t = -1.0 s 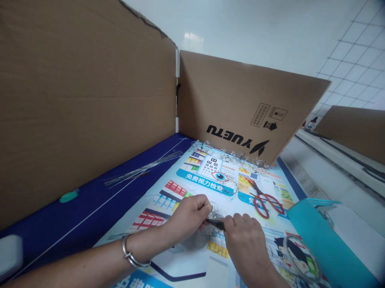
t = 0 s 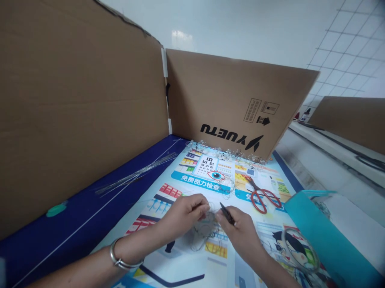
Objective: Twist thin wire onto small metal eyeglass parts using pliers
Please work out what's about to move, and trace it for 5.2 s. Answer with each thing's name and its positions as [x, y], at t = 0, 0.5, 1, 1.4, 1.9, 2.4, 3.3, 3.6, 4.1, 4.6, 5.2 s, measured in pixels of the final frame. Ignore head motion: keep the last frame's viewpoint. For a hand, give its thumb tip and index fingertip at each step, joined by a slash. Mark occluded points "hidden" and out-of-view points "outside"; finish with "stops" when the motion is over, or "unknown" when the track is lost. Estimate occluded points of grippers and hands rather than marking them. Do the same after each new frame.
small black pliers: [227, 215] [227, 214] [228, 217] [226, 216] [235, 204] [227, 210] [232, 212] [230, 217] stops
thin wire strand with small shiny parts: [205, 227] [208, 228] [209, 228] [208, 230] [206, 225] [206, 232] [202, 230] [202, 230] [205, 232] [204, 235] [203, 248]
left hand: [206, 206]/[207, 214] [216, 210]/[213, 215] [218, 212]/[211, 217] [216, 213]/[212, 217] [207, 205]/[205, 210] [212, 209]/[210, 215] [203, 208]/[203, 209] [202, 213]/[207, 216] [207, 216]/[210, 218] [205, 218]/[212, 222] [200, 229]/[211, 235]
right hand: [219, 216]/[219, 221] [216, 216]/[216, 220] [219, 215]/[219, 221] [218, 216]/[217, 219] [226, 205]/[226, 209] [216, 216]/[217, 218] [224, 216]/[226, 222] [224, 219]/[228, 227] [223, 223]/[229, 232] [222, 221]/[227, 228] [224, 219]/[225, 221]

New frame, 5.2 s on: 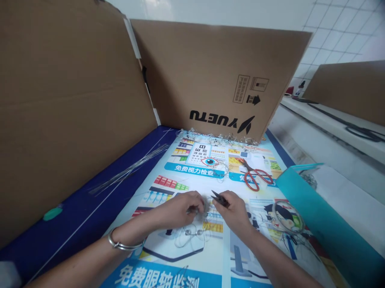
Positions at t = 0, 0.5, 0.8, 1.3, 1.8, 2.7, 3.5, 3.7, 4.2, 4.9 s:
small black pliers: [221, 200] [222, 199] [223, 200] [219, 210] [213, 217] [201, 238] [198, 237] [200, 237] [197, 237] [201, 226]
thin wire strand with small shiny parts: [197, 227] [195, 229] [195, 229] [196, 226] [194, 232] [183, 235] [182, 237] [182, 236] [181, 234] [184, 238]
left hand: [194, 212]/[204, 216] [190, 217]/[201, 223] [192, 217]/[197, 223] [196, 208]/[198, 212] [197, 207]/[195, 216] [193, 212]/[194, 218] [190, 215]/[192, 221] [187, 216]/[189, 222] [188, 214]/[194, 220] [193, 221]/[189, 220]
right hand: [216, 201]/[218, 202] [216, 201]/[217, 203] [217, 202]/[218, 201] [218, 210]/[213, 207] [219, 216]/[209, 212] [210, 226]/[201, 224] [207, 223]/[201, 222] [208, 222]/[202, 222] [206, 222]/[200, 224] [209, 222]/[204, 222]

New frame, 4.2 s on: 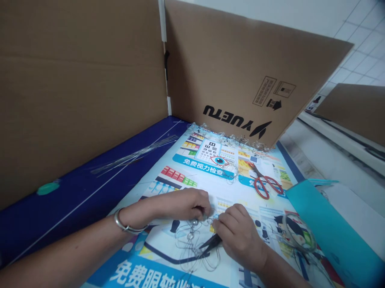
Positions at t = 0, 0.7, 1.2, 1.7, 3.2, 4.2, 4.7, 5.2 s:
small black pliers: [212, 242] [216, 230] [218, 236] [209, 251] [213, 249] [203, 247] [204, 239] [206, 236]
thin wire strand with small shiny parts: [194, 237] [196, 241] [202, 246] [191, 244] [187, 246] [182, 248] [182, 248] [184, 249]
left hand: [203, 215]/[209, 222] [208, 224]/[203, 222] [204, 226]/[203, 222] [202, 218]/[203, 226] [196, 220]/[197, 228] [188, 222]/[195, 229] [187, 224]/[192, 230] [187, 225]/[191, 230]
right hand: [222, 227]/[214, 228] [224, 227]/[219, 227] [222, 225]/[218, 228] [218, 233]/[210, 231] [218, 238]/[208, 233] [211, 236]/[199, 236] [211, 235]/[202, 232] [214, 233]/[203, 229]

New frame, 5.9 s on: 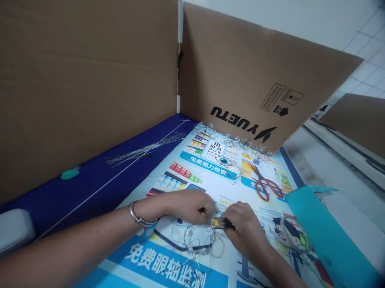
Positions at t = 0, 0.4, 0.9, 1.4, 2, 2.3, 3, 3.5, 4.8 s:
small black pliers: [224, 223] [221, 232] [230, 224] [220, 228] [221, 228] [221, 229] [221, 226] [217, 225] [221, 222]
thin wire strand with small shiny parts: [196, 239] [201, 242] [206, 242] [207, 244] [209, 243] [210, 244] [209, 241] [208, 242] [211, 238]
right hand: [226, 222]/[222, 223] [233, 231]/[231, 232] [244, 228]/[242, 230] [235, 227]/[232, 227] [235, 227]/[233, 229] [236, 228]/[233, 231] [235, 225]/[232, 225] [232, 223]/[229, 226] [234, 218]/[232, 219]

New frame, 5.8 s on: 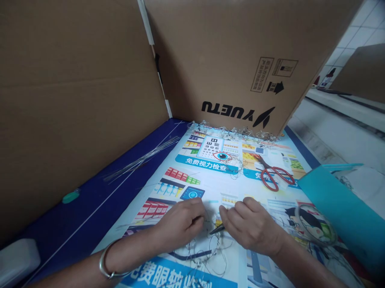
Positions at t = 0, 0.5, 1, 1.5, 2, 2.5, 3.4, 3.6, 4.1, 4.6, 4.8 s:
small black pliers: [218, 229] [220, 225] [216, 219] [217, 215] [217, 214] [217, 216] [216, 219] [216, 218] [216, 219] [219, 217] [219, 217]
left hand: [199, 216]/[198, 225] [200, 217]/[198, 226] [198, 216]/[197, 224] [199, 214]/[196, 223] [200, 214]/[197, 222] [199, 214]/[198, 223] [198, 215]/[198, 222] [198, 216]/[199, 223] [198, 216]/[199, 223] [199, 216]/[204, 220] [198, 216]/[203, 221]
right hand: [228, 218]/[222, 212] [229, 214]/[222, 208] [226, 210]/[220, 202] [227, 206]/[222, 198] [227, 206]/[221, 198] [228, 205]/[221, 201] [228, 210]/[226, 212] [229, 210]/[227, 212] [229, 211]/[226, 212] [230, 208]/[227, 208] [230, 208]/[228, 211]

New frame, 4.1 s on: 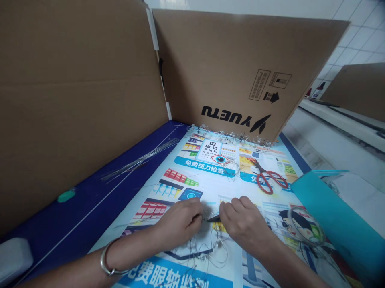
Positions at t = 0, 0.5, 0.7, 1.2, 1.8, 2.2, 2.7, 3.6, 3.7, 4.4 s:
right hand: [227, 211]/[224, 212] [227, 208]/[225, 209] [228, 208]/[226, 211] [226, 211]/[226, 217] [226, 214]/[225, 220] stops

